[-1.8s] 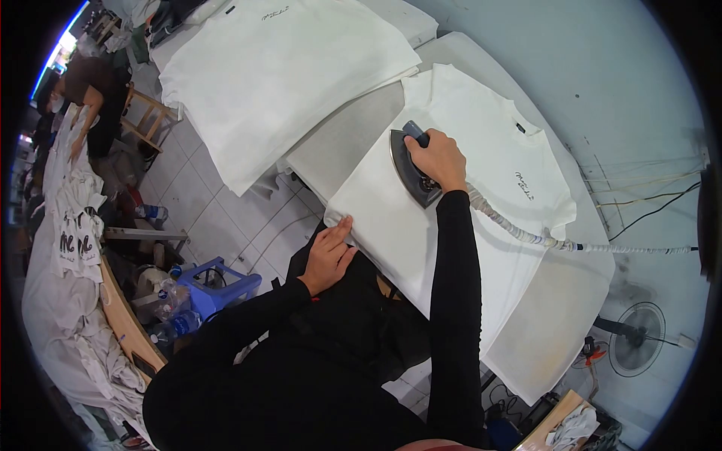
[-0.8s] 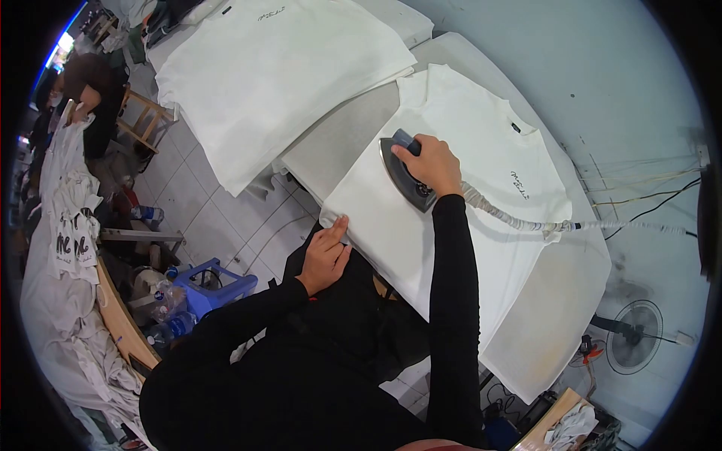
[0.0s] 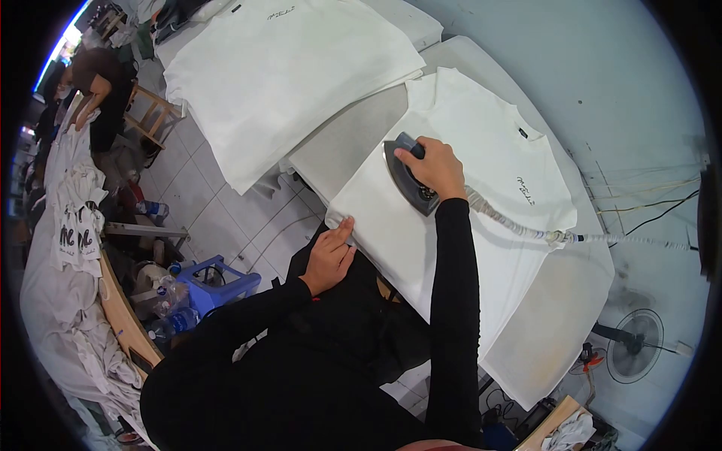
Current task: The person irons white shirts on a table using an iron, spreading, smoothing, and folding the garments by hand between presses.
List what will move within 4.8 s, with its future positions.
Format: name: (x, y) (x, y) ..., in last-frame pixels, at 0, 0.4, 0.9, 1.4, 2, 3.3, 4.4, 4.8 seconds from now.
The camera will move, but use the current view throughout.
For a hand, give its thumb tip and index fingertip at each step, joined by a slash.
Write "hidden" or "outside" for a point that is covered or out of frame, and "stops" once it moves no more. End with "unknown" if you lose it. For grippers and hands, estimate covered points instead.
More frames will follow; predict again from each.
right hand: (398, 152)/(415, 155) (389, 157)/(407, 159) (391, 152)/(409, 155) (385, 161)/(402, 160) (387, 157)/(404, 158) stops

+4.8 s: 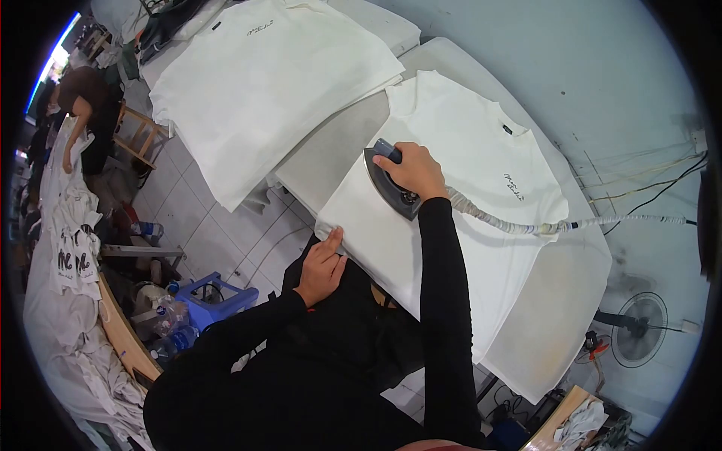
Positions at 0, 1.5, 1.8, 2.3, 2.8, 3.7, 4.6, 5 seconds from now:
grey steam iron with blue handle and wrapped hose: (393, 180) (387, 185) (389, 176) (400, 220) (466, 247) (428, 216) (383, 183) (383, 197)
left hand: (345, 258)/(339, 257) (344, 257)/(338, 257) (344, 257)/(337, 259) (314, 241)/(318, 254) (322, 156)/(334, 136) (319, 166)/(325, 159) (308, 172)/(302, 165) (313, 165)/(308, 160)
right hand: (374, 166)/(391, 163) (369, 168)/(386, 163) (369, 163)/(386, 159) (379, 207)/(395, 198) (466, 229)/(477, 237) (414, 207)/(431, 213) (354, 170)/(372, 171) (363, 174)/(383, 178)

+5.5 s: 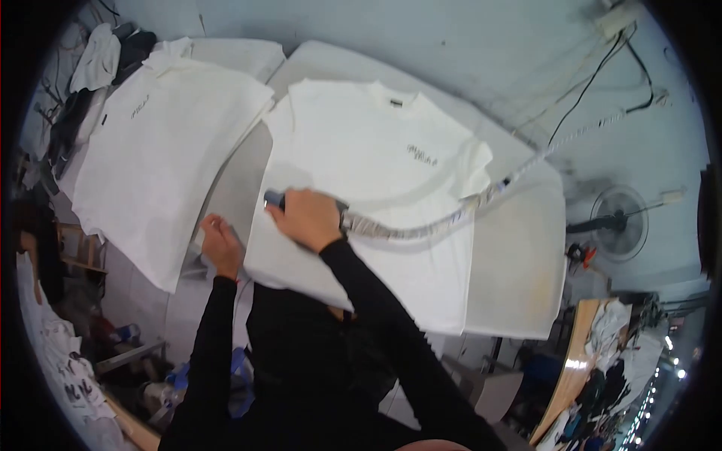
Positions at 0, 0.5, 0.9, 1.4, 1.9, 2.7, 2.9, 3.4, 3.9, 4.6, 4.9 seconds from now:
grey steam iron with blue handle and wrapped hose: (302, 214) (276, 219) (277, 209) (280, 235) (275, 212) (294, 240) (342, 258) (501, 285) (502, 281) (287, 230) (283, 218)
left hand: (222, 221)/(217, 217) (221, 225)/(215, 222) (218, 223)/(215, 222) (217, 223)/(214, 222) (221, 223)/(219, 221) (221, 225)/(217, 211) (254, 247)/(265, 219) (256, 251)/(266, 229) (247, 275)/(245, 243) (226, 285)/(222, 271) (257, 248)/(269, 245)
right hand: (269, 212)/(291, 209) (250, 209)/(272, 203) (253, 198)/(280, 193) (256, 223)/(280, 215) (253, 205)/(277, 198) (267, 234)/(289, 224) (326, 251)/(345, 244) (508, 262)/(512, 271) (506, 258)/(511, 272) (254, 224)/(278, 219) (251, 220)/(271, 213)

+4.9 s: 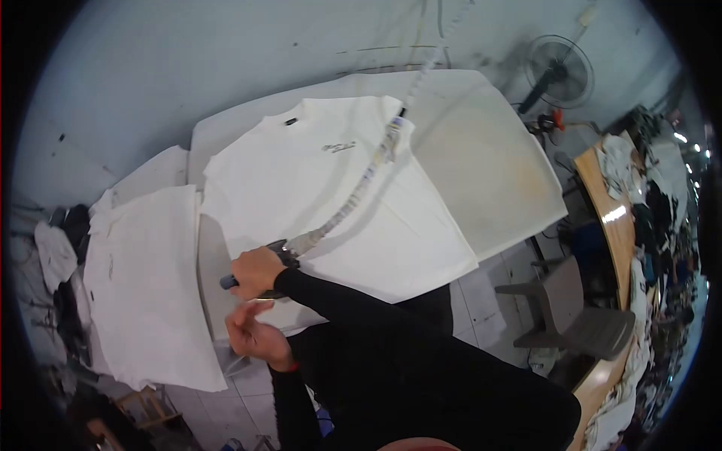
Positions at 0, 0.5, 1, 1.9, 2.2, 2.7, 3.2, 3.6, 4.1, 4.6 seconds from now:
left hand: (241, 312)/(250, 305) (460, 195)/(435, 208) (399, 214)/(391, 222) (383, 150)/(378, 159) (383, 151)/(377, 161) (391, 163)/(375, 183) (387, 157)/(380, 166) (380, 151)/(378, 156) (383, 160)/(383, 157) (400, 168)/(384, 173)

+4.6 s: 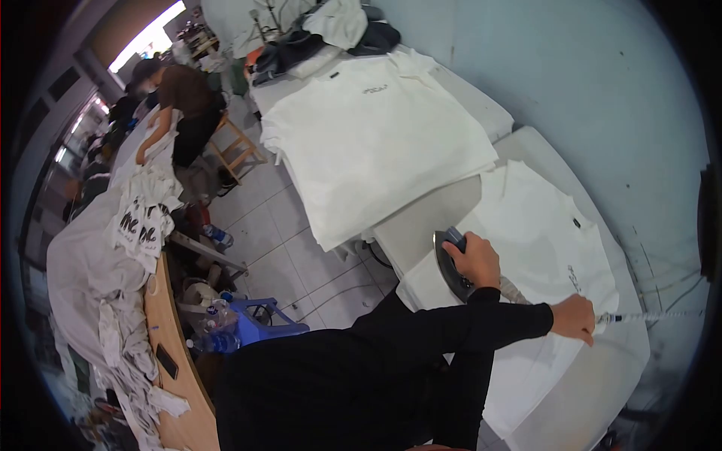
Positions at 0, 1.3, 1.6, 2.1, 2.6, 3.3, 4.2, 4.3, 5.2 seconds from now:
left hand: (588, 347)/(579, 335) (579, 323)/(588, 326) (588, 323)/(591, 319) (597, 330)/(591, 323) (587, 327)/(587, 327) (589, 317)/(595, 318) (583, 333)/(579, 331) stops

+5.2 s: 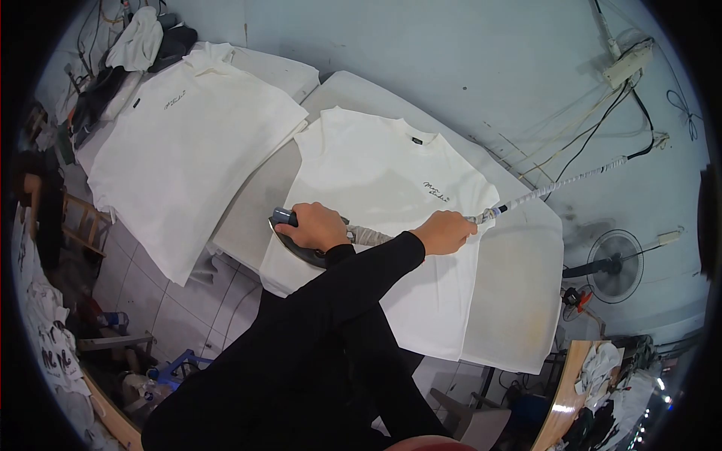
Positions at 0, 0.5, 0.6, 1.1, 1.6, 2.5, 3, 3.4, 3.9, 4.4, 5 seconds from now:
left hand: (464, 236)/(469, 234) (465, 235)/(470, 234) (464, 235)/(470, 234) (464, 234)/(472, 231) (466, 234)/(471, 233) (474, 244)/(466, 237) (472, 239)/(467, 236) (472, 242)/(465, 237) (471, 239)/(465, 236) (477, 242)/(467, 237) (476, 244)/(466, 237)

